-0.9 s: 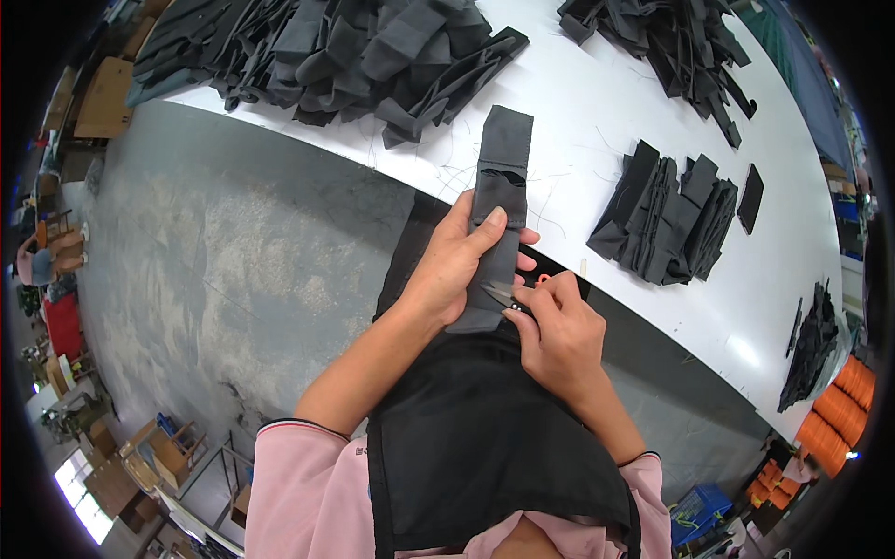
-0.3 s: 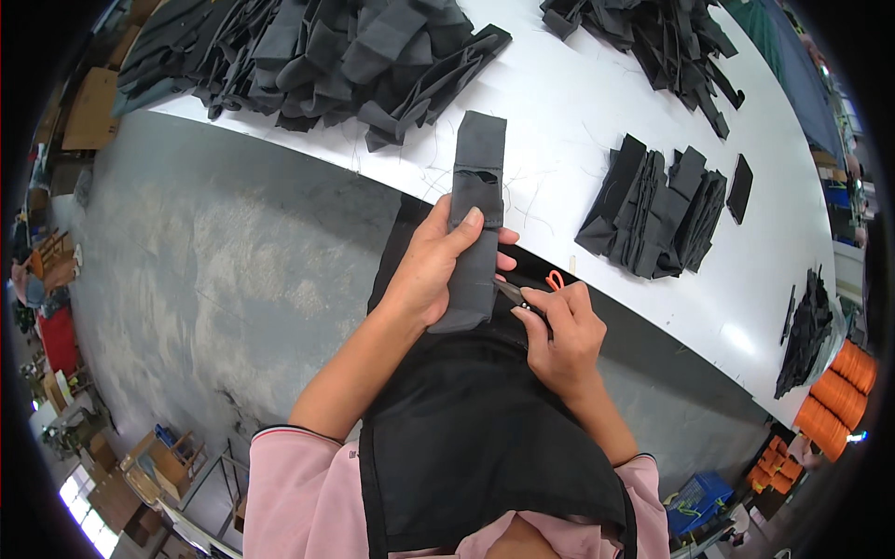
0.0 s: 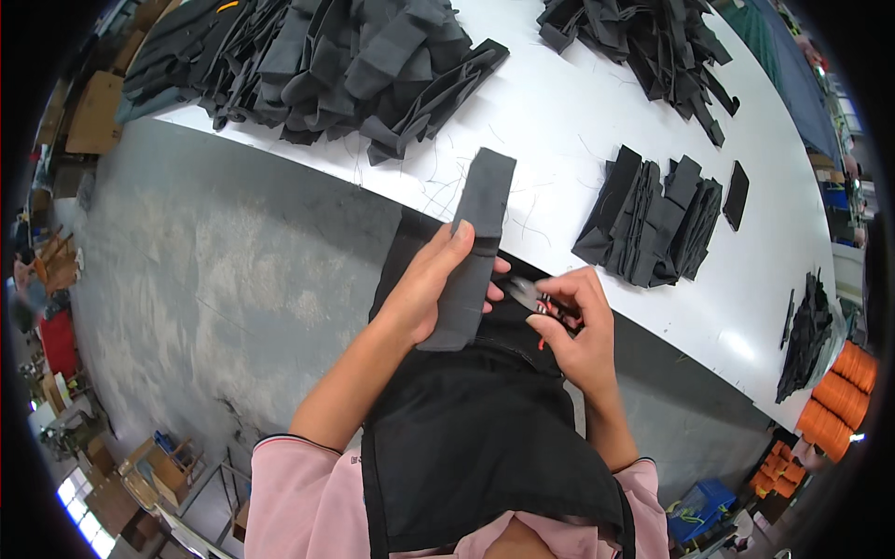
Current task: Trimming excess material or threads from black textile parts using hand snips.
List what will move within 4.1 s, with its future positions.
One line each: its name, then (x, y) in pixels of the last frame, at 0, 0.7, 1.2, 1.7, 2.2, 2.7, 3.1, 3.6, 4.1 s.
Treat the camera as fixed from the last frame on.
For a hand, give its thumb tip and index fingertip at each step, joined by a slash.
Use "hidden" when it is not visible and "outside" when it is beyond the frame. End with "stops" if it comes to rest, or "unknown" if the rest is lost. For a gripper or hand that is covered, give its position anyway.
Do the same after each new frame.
dark gray fabric strip: (473, 252) (499, 291) (497, 305) (488, 286) (488, 289) (481, 291) (481, 293) (478, 297) (501, 277)
thread snips with orange loop: (540, 302) (579, 239) (552, 241) (544, 293) (541, 298) (542, 298) (523, 289) (534, 287) (539, 310)
left hand: (469, 226)/(484, 234) (499, 300)/(483, 277) (506, 310)/(501, 289) (492, 287)/(494, 272) (491, 289)/(493, 278) (486, 289)/(488, 281) (489, 295)/(493, 282) (483, 279)/(483, 279) (475, 224)/(490, 225)
right hand: (531, 315)/(543, 289) (556, 230)/(551, 238) (532, 240)/(530, 236) (535, 299)/(548, 279) (537, 304)/(546, 286) (534, 304)/(547, 288) (520, 297)/(529, 280) (515, 299)/(525, 280) (513, 307)/(521, 302)

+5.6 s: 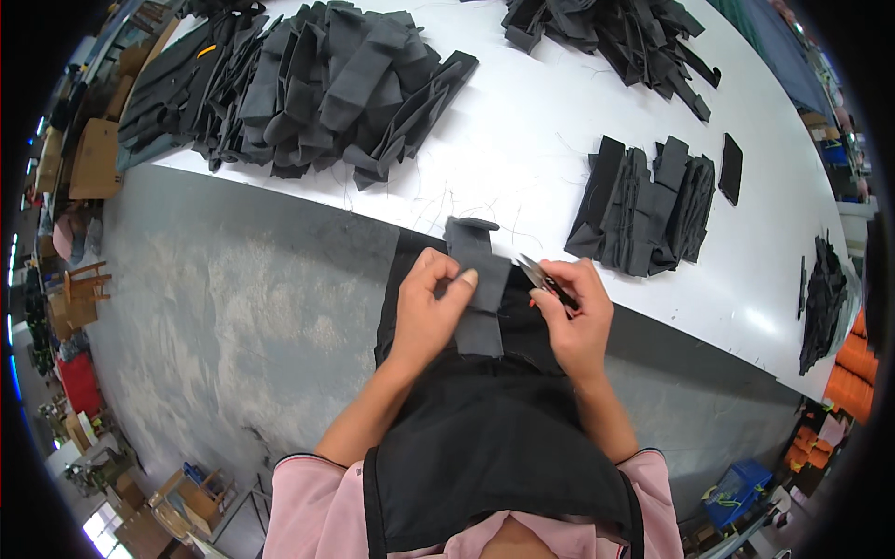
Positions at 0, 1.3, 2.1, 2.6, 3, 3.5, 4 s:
dark gray fabric strip: (478, 286) (472, 299) (478, 309) (475, 309) (469, 300) (464, 291) (487, 261)
thread snips with orange loop: (548, 285) (529, 317) (503, 323) (507, 322) (531, 323) (529, 321) (554, 283)
left hand: (471, 277)/(455, 287) (468, 264)/(473, 274) (476, 274)/(461, 298) (473, 275)/(456, 300) (465, 266)/(473, 271) (456, 257)/(476, 256) (473, 273)/(476, 260)
right hand: (527, 295)/(535, 273) (518, 323)/(524, 304) (501, 335)/(508, 316) (498, 335)/(507, 318) (512, 330)/(526, 307) (517, 326)/(523, 308) (538, 283)/(535, 272)

